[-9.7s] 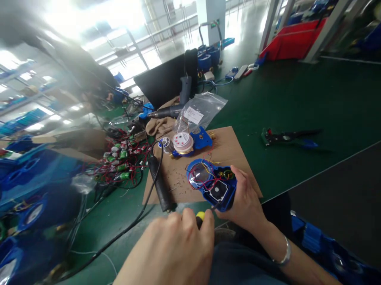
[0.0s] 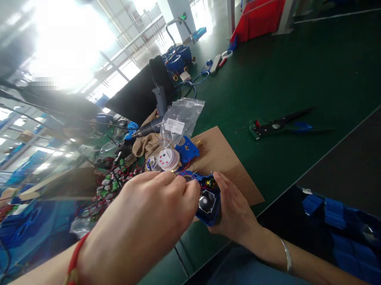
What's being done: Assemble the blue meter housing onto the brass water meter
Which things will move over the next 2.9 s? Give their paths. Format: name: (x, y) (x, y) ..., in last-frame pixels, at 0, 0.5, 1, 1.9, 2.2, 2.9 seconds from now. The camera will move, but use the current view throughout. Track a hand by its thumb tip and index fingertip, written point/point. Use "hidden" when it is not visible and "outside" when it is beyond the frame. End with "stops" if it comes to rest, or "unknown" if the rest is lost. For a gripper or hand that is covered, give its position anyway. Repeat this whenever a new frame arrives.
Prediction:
blue meter housing with wires: (202, 196) (197, 195) (199, 197) (199, 196) (209, 204) (196, 221)
yellow and black screwdriver: hidden hidden (181, 185) outside outside (107, 251)
black corded electric screwdriver: hidden (149, 219) (149, 219) (149, 219) (149, 219) (149, 208)
right hand: (212, 215)/(214, 175) (212, 217)/(214, 175) (212, 218)/(215, 175) (215, 214)/(214, 173) (230, 207)/(215, 176) (203, 203)/(195, 185)

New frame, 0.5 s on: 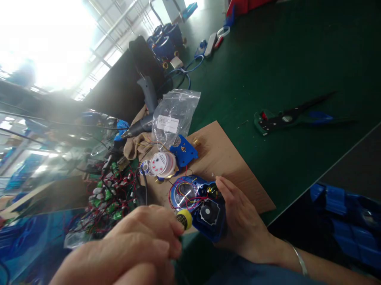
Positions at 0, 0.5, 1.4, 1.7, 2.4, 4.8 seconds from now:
blue meter housing with wires: (199, 205) (201, 206) (201, 205) (213, 217) (200, 239) (200, 220)
yellow and black screwdriver: hidden (173, 224) outside outside (103, 272) hidden
black corded electric screwdriver: (141, 196) (141, 196) (141, 196) (141, 196) (141, 227) hidden
right hand: (217, 226)/(217, 182) (217, 226)/(217, 182) (220, 223)/(217, 180) (238, 221)/(218, 184) (206, 218)/(196, 196) (207, 242)/(203, 188)

